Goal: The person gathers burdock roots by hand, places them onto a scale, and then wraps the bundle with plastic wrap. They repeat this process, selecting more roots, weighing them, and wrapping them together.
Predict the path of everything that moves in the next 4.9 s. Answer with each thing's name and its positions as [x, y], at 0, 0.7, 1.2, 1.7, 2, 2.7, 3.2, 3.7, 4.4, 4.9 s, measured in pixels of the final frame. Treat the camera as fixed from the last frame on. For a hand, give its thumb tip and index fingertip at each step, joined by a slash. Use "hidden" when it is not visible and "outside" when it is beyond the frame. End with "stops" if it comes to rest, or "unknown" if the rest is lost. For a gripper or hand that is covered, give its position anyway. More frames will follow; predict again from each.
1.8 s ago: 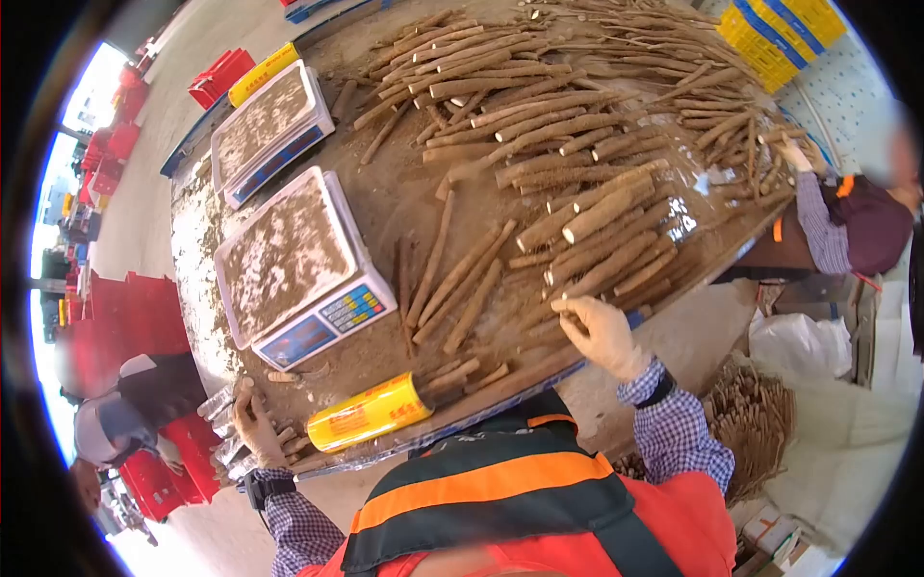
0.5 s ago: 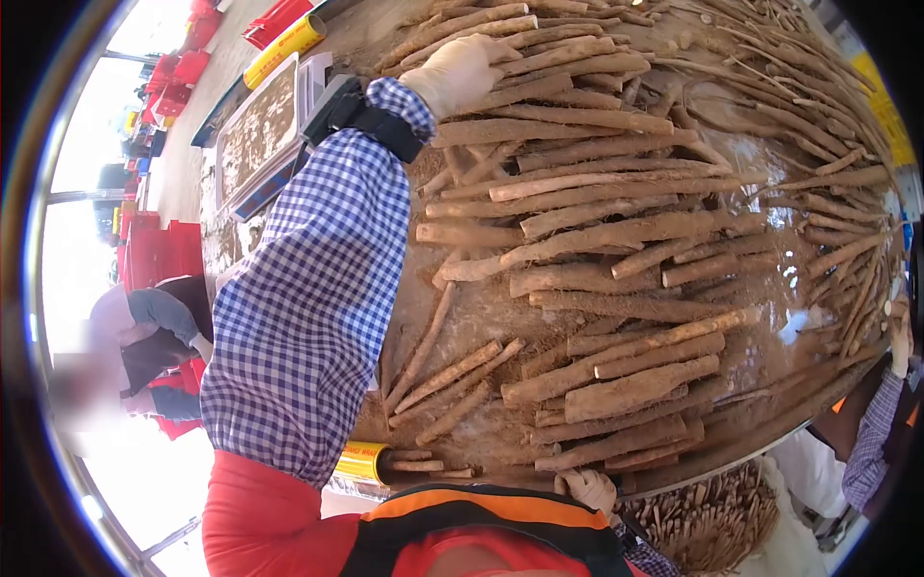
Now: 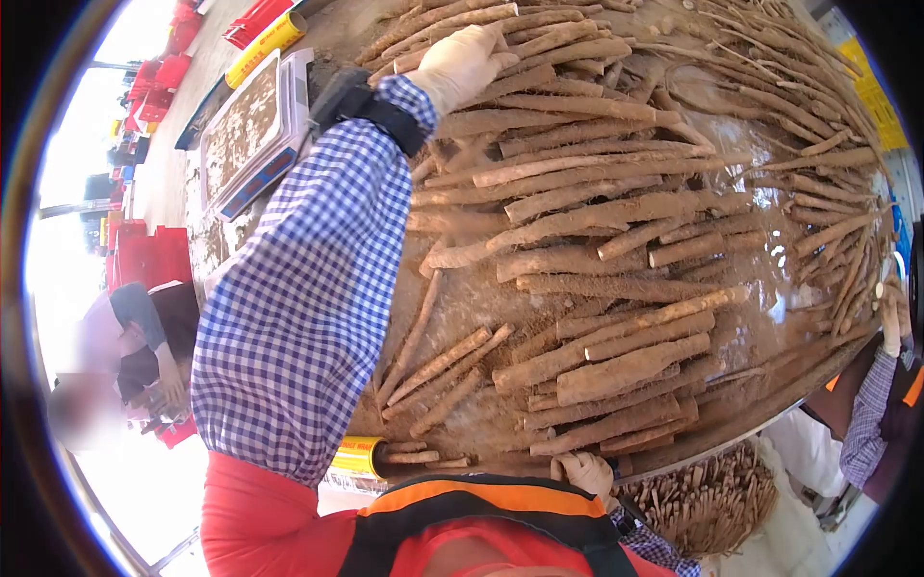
bundle of burdock roots: hidden hidden [506, 131] [540, 205] [561, 216] [270, 380] [253, 321] [226, 395] [238, 362] [234, 359]
left hand: [510, 57]/[499, 43] [548, 108]/[518, 54] [503, 161]/[501, 119] [563, 254]/[565, 206] [556, 249]/[558, 219] [285, 430]/[287, 398] [243, 363]/[234, 342] [277, 420]/[271, 413] [326, 438]/[326, 416] [254, 369]/[247, 353]
right hand: [554, 468]/[560, 460] [563, 473]/[564, 459] [648, 319]/[647, 288] [636, 429]/[652, 403] [626, 456]/[641, 430] [504, 486]/[508, 464] [426, 387]/[432, 384] [244, 396]/[225, 389] [332, 448]/[326, 432] [333, 444]/[329, 427]

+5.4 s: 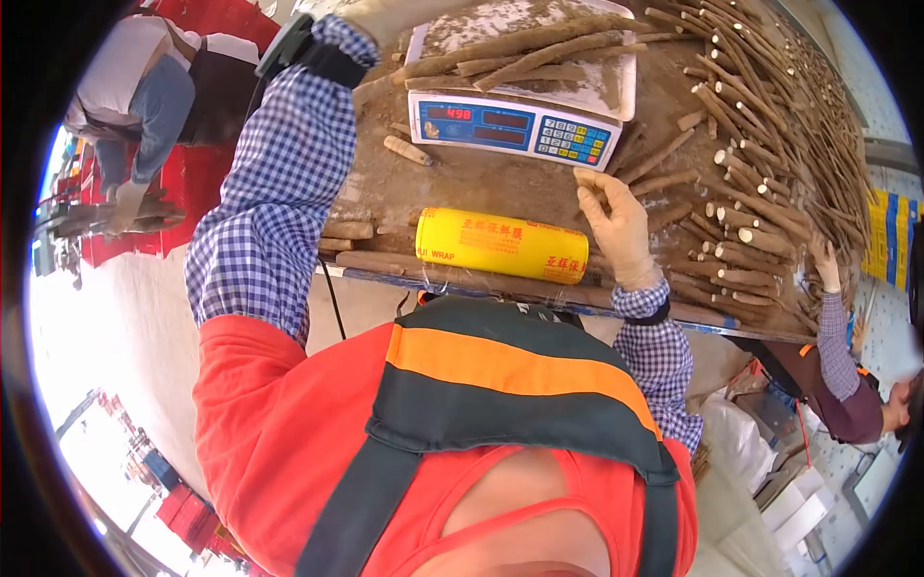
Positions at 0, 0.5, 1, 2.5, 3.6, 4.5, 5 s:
bundle of burdock roots: [520, 55] [540, 49] [552, 51] [550, 275] [494, 327] [502, 314] [507, 310]
left hand: outside [504, 63]/[501, 44] [518, 53]/[532, 21] [567, 307]/[570, 281] [474, 374]/[474, 353] [480, 363]/[482, 341] [487, 331]/[482, 317]
right hand: [583, 194]/[584, 175] [557, 81]/[569, 61] [601, 76]/[620, 67] [526, 338]/[543, 291] [497, 356]/[494, 342] [502, 340]/[505, 321] [490, 362]/[499, 338]

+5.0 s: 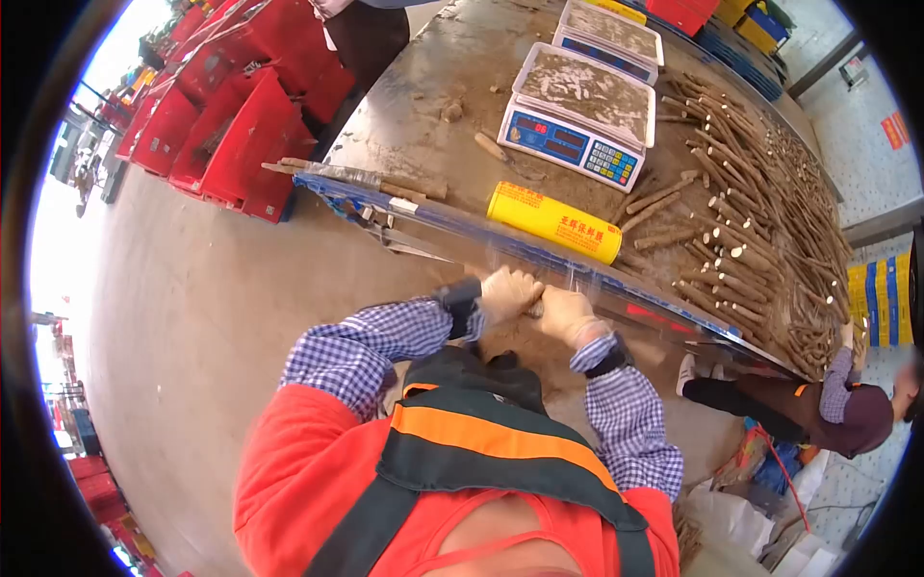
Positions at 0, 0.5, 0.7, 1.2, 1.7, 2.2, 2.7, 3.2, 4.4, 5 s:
bundle of burdock roots: [537, 304] [527, 287] [532, 323] [535, 307] [363, 168] [298, 192] stops
bundle of burdock roots: [653, 199] [653, 199] [653, 199] [653, 199] [653, 199] [653, 199] [657, 190] [661, 179] [586, 82] [586, 82]
left hand: [526, 300]/[525, 282] [526, 280]/[547, 264] [529, 275]/[542, 262] [549, 312]/[566, 235] [377, 137]/[393, 119] [609, 174]/[609, 171] [650, 204]/[646, 189] [673, 191]/[664, 182] [546, 33]/[547, 47] [560, 40]/[556, 51]
right hand: [529, 318]/[540, 299] [534, 287]/[531, 280] [543, 323]/[540, 314] [561, 293]/[564, 280] [539, 171]/[544, 150] [653, 231]/[686, 240] [774, 221]/[770, 234] [774, 229]/[764, 232] [624, 93]/[631, 104] [630, 94]/[643, 105]

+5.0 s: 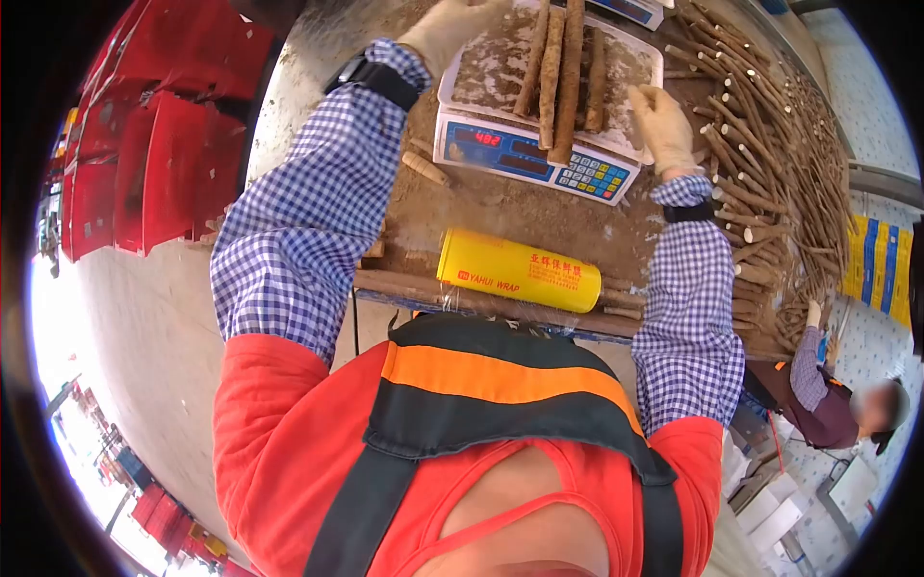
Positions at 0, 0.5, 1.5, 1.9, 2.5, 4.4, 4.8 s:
bundle of burdock roots: [560, 75] [582, 92] [598, 289] [499, 370] [513, 368] [526, 378] [303, 187]
left hand: [508, 2]/[504, 15] [607, 62]/[585, 51] [514, 296]/[497, 279] [497, 397]/[504, 377] [501, 379]/[512, 356] [520, 393]/[546, 361] [286, 215]/[286, 187]
right hand: [629, 85]/[645, 88] [575, 86]/[567, 82] [598, 332]/[617, 288] [506, 375]/[499, 351] [521, 395]/[530, 370] [533, 385]/[537, 363] [572, 340]/[590, 319]

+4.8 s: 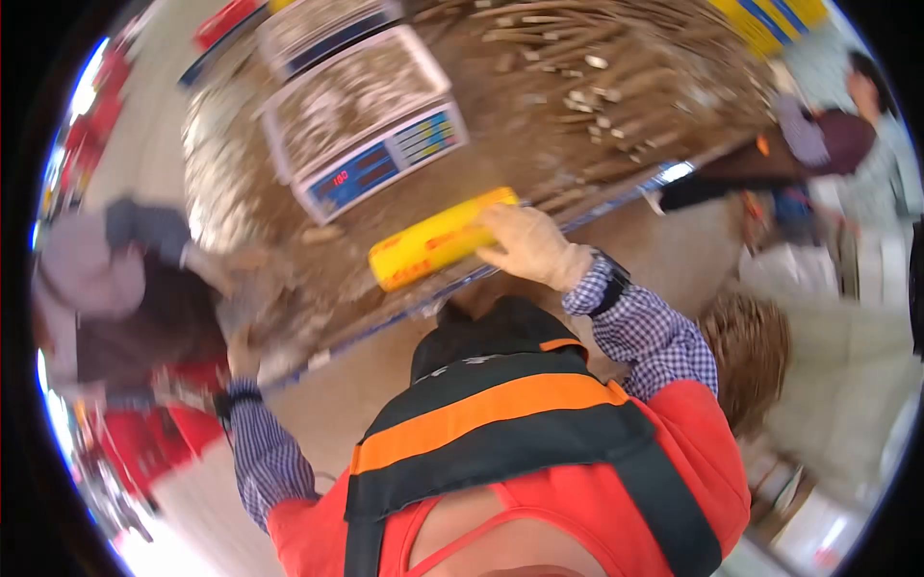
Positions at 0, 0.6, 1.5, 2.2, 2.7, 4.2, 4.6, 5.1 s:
bundle of burdock roots: hidden [624, 47] [539, 2] [318, 127] [318, 127] [336, 101] [447, 137] [499, 169]
short thin burdock root: hidden hidden [618, 67] [488, 61] hidden [511, 95] [507, 116] [507, 116]
left hand: [261, 341]/[250, 322] [599, 88]/[584, 60] [535, 26]/[528, 27] [304, 66]/[307, 65] unknown
right hand: [484, 247]/[483, 218] [650, 73]/[671, 70] [619, 47]/[622, 53] [486, 44]/[479, 44] unknown

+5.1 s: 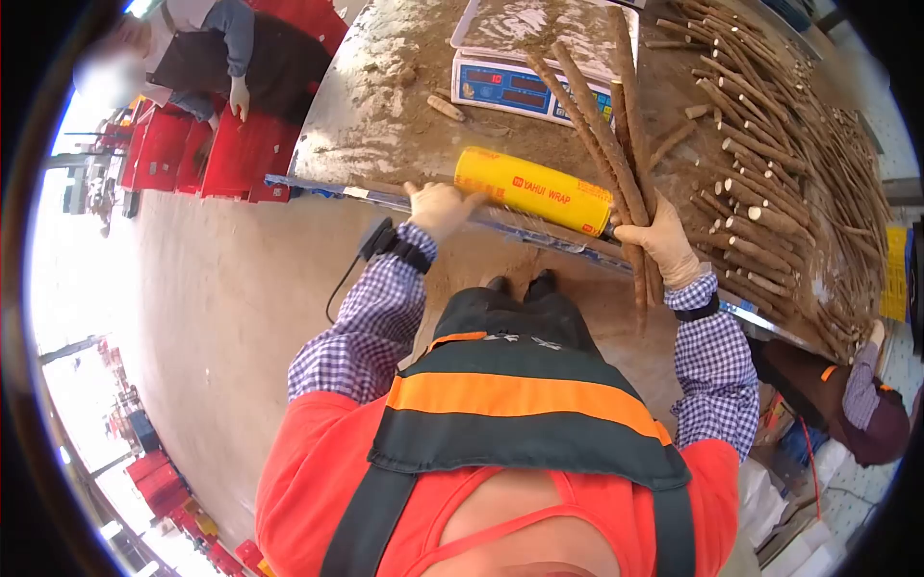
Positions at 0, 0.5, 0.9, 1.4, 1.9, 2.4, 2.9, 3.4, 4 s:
bundle of burdock roots: [618, 170] [478, 213] [498, 266] [489, 281] [491, 285] [490, 288] [473, 280] [496, 298] [494, 282]
left hand: [478, 194]/[449, 192] [467, 264]/[483, 277] [491, 268]/[497, 243] [470, 279]/[487, 262] [481, 283]/[488, 271] [482, 294]/[484, 272] [462, 303]/[472, 276] [479, 312]/[487, 275] [478, 293]/[483, 275]
right hand: [617, 228]/[619, 189] [524, 230]/[512, 194] [505, 291]/[506, 263] [704, 267]/[707, 257] [760, 285]/[766, 279] [505, 274]/[499, 267] [490, 293]/[490, 259] [514, 311]/[516, 290] [505, 295]/[521, 272]

